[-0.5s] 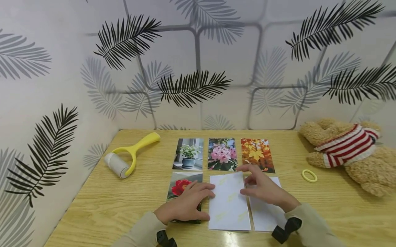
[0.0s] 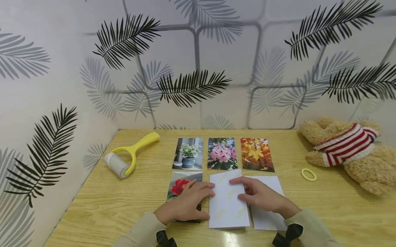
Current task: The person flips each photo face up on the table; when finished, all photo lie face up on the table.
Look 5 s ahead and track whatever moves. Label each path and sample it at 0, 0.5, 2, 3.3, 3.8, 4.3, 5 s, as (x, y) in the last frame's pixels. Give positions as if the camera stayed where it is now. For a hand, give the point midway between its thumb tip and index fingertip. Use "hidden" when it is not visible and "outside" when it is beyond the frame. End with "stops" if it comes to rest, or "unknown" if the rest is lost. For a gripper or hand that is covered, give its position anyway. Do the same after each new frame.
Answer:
photo of reed plumes: (228, 200) (229, 191) (223, 194) (233, 205) (229, 202) (225, 200) (225, 199)
left hand: (213, 200) (211, 177) (215, 176) (225, 213) (220, 213) (217, 208) (226, 204)
right hand: (231, 184) (234, 177) (227, 177) (232, 183) (226, 183) (224, 183) (245, 185)

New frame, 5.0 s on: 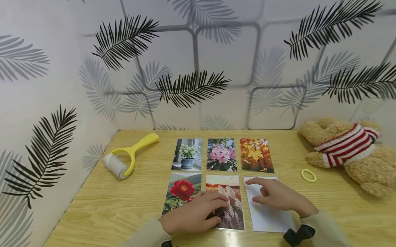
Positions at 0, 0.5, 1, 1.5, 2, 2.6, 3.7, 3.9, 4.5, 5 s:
photo of red car in desert: (268, 203) (268, 203) (268, 203) (273, 206) (273, 198) (269, 195) (265, 208) (264, 209) (276, 204) (273, 206)
left hand: (225, 206) (250, 213) (257, 215) (258, 217) (254, 188) (247, 176) (261, 183) (263, 187) (264, 215) (259, 217)
right hand: (244, 186) (265, 186) (268, 185) (270, 184) (272, 180) (269, 178) (259, 173) (264, 173) (270, 177) (269, 183)

